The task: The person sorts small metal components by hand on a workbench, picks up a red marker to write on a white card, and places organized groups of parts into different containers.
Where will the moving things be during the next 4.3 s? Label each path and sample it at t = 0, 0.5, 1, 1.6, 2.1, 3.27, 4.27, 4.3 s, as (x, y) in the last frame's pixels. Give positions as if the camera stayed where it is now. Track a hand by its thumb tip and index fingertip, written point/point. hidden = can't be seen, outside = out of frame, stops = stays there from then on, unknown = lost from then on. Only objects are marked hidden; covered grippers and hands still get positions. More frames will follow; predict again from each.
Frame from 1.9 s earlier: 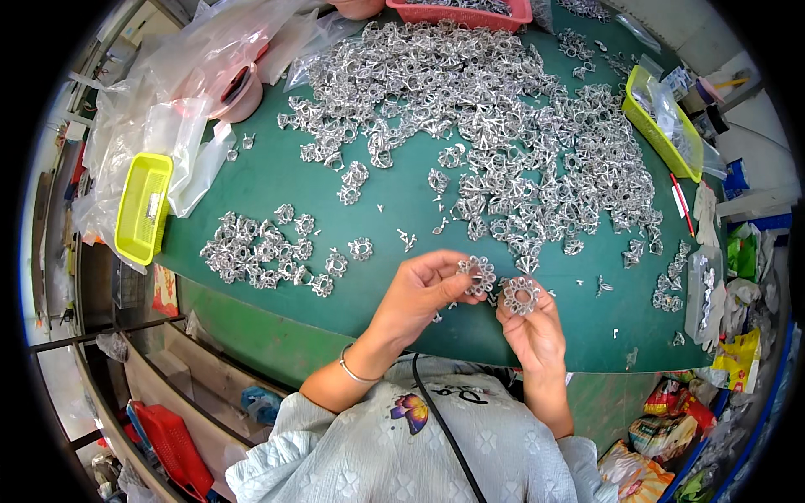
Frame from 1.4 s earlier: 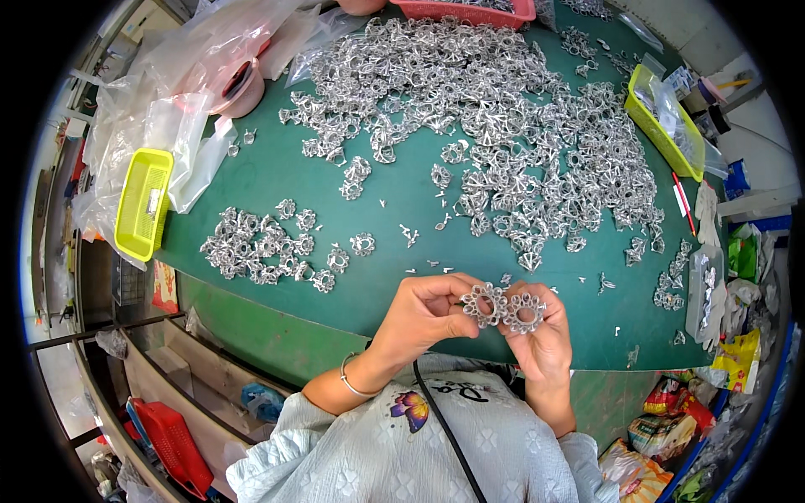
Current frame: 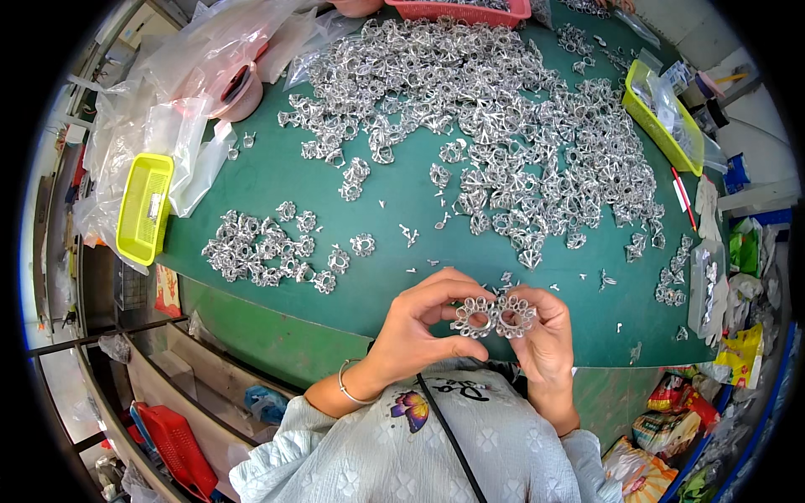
silver flower-shaped metal part: (474, 317) (450, 293) (460, 281) (343, 239) hidden hidden hidden hidden
silver flower-shaped metal part: (513, 316) (515, 317) (501, 288) hidden hidden hidden hidden hidden
silver flower-shaped metal part: (531, 257) (531, 257) (531, 257) (531, 257) (535, 260) (523, 296) (510, 312) (512, 312)
silver flower-shaped metal part: hidden hidden hidden hidden hidden (462, 278) (469, 303) (471, 302)
left hand: (485, 357)/(491, 296) (465, 321)/(462, 272) (463, 309)/(468, 255) (348, 245)/(344, 223) (433, 262)/(434, 237) (461, 289)/(476, 253) (465, 315)/(482, 267) (465, 315)/(483, 267)

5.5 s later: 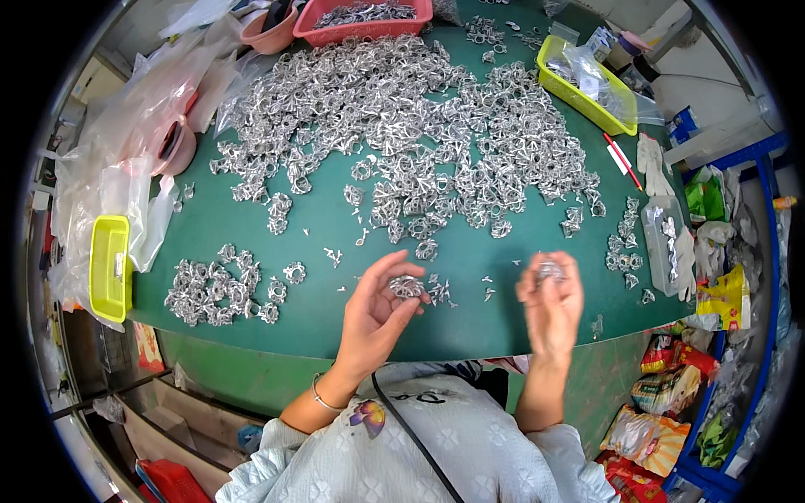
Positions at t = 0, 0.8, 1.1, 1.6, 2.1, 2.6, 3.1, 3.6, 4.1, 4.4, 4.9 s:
silver flower-shaped metal part: (548, 272) (459, 297) (442, 302) (428, 302) (453, 288) (450, 290) (450, 292) (447, 295) (411, 302) (294, 282) hidden
silver flower-shaped metal part: (406, 288) (406, 310) (401, 296) (396, 306) (388, 301) (385, 303) (386, 305) (389, 299) (392, 294) (289, 280) hidden
silver flower-shaped metal part: (426, 250) (426, 250) (426, 250) (426, 250) (426, 250) (426, 250) (426, 250) (426, 250) (426, 250) (426, 250) (446, 259)
left hand: (413, 303)/(402, 251) (417, 323)/(390, 267) (388, 296)/(408, 284) (377, 286)/(405, 289) (366, 284)/(401, 285) stops
right hand: (552, 277)/(553, 254) (492, 279)/(443, 279) (444, 322)/(444, 277) (423, 326)/(447, 270) (483, 274)/(442, 264) (482, 277)/(438, 267) (479, 279)/(439, 270) (479, 285)/(440, 271) (410, 318)/(417, 272) (433, 267)/(449, 238) (443, 270)/(446, 239)

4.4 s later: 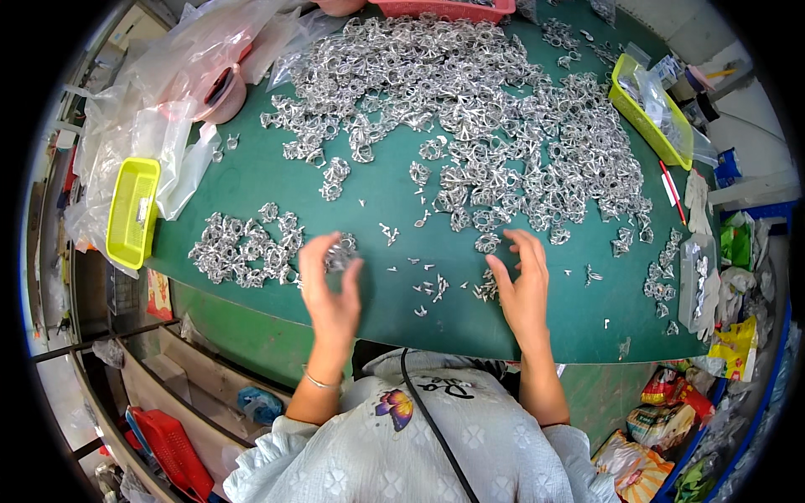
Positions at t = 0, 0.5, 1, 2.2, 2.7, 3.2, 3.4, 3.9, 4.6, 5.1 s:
silver flower-shaped metal part: (487, 243) (500, 257) (510, 268) (493, 309) (478, 308) (482, 307) (482, 308) (454, 294) hidden hidden
silver flower-shaped metal part: (460, 220) (460, 220) (460, 233) (438, 296) (443, 301) (446, 303) (446, 304) (440, 299) hidden hidden
pair of silver metal parts: hidden hidden hidden hidden hidden hidden hidden hidden (499, 244) (467, 279)
left hand: (357, 265)/(341, 234) (400, 256)/(391, 223) (450, 239)/(454, 223) (438, 284)/(471, 286) (444, 287)/(483, 284) (447, 288)/(483, 283) (449, 289)/(483, 285) (441, 285)/(465, 267) (304, 263)/(308, 225) (462, 309)/(455, 264)
right hand: (487, 262)/(507, 236) (498, 267)/(504, 236) (515, 277)/(515, 247) (492, 323)/(511, 286) (488, 323)/(496, 298) (492, 323)/(501, 297) (492, 324)/(501, 297) (466, 308)/(469, 280) (508, 237)/(497, 233) (486, 268)/(466, 259)

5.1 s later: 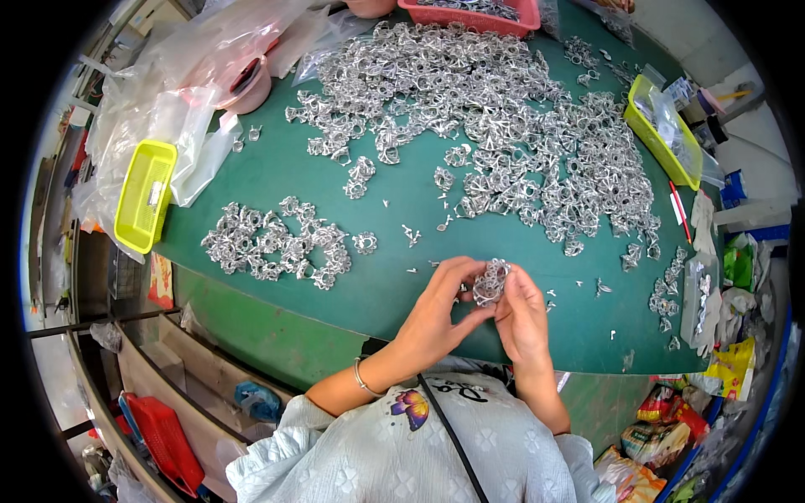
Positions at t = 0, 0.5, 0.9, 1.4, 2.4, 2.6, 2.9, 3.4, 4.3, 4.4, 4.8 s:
pair of silver metal parts: (491, 283) (498, 294) (501, 308) (498, 316) (496, 300) (492, 297) (395, 248) hidden hidden hidden hidden
silver flower-shaped metal part: (365, 243) (365, 243) (365, 243) (365, 243) (365, 243) (365, 243) (356, 237) (344, 228) hidden hidden hidden
silver flower-shaped metal part: hidden hidden hidden hidden hidden hidden hidden (502, 219) (569, 255) (574, 255) (573, 271)
silver flower-shaped metal part: hidden hidden hidden hidden hidden hidden hidden hidden (518, 241) (518, 241) (518, 258)
left hand: (483, 311)/(482, 267) (479, 312)/(482, 279) (475, 323)/(482, 290) (480, 335)/(487, 296) (467, 304)/(481, 281) (464, 299)/(477, 279) (385, 263)/(380, 240) (341, 246)/(330, 224) (389, 258)/(393, 239) (445, 269)/(451, 242) (516, 258)/(517, 229)
right hand: (509, 273)/(489, 264) (504, 306)/(510, 284) (509, 312)/(514, 298) (500, 313)/(511, 298) (520, 312)/(510, 308) (509, 307)/(505, 302) (508, 263)/(515, 242) (509, 235)/(511, 203) (570, 266)/(574, 248) (576, 266)/(576, 250) (578, 281)/(571, 269)

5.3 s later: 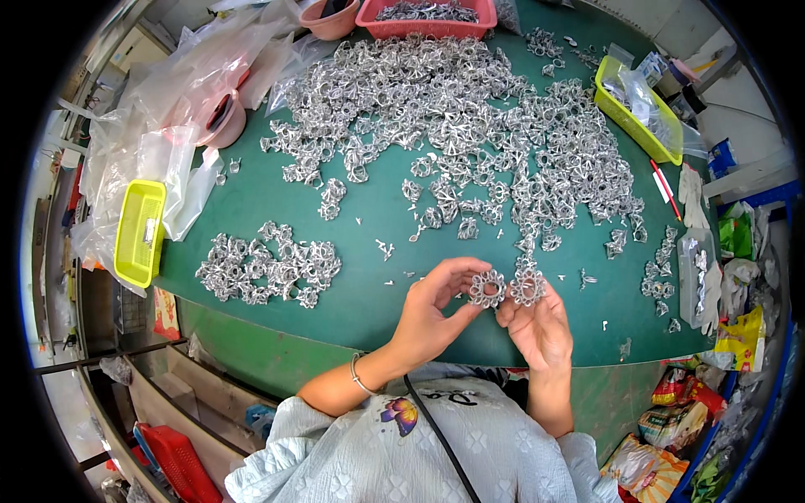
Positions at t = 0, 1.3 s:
left hand: (483, 305)/(486, 263) (476, 320)/(473, 278)
right hand: (547, 301)/(522, 276) (532, 320)/(514, 284)

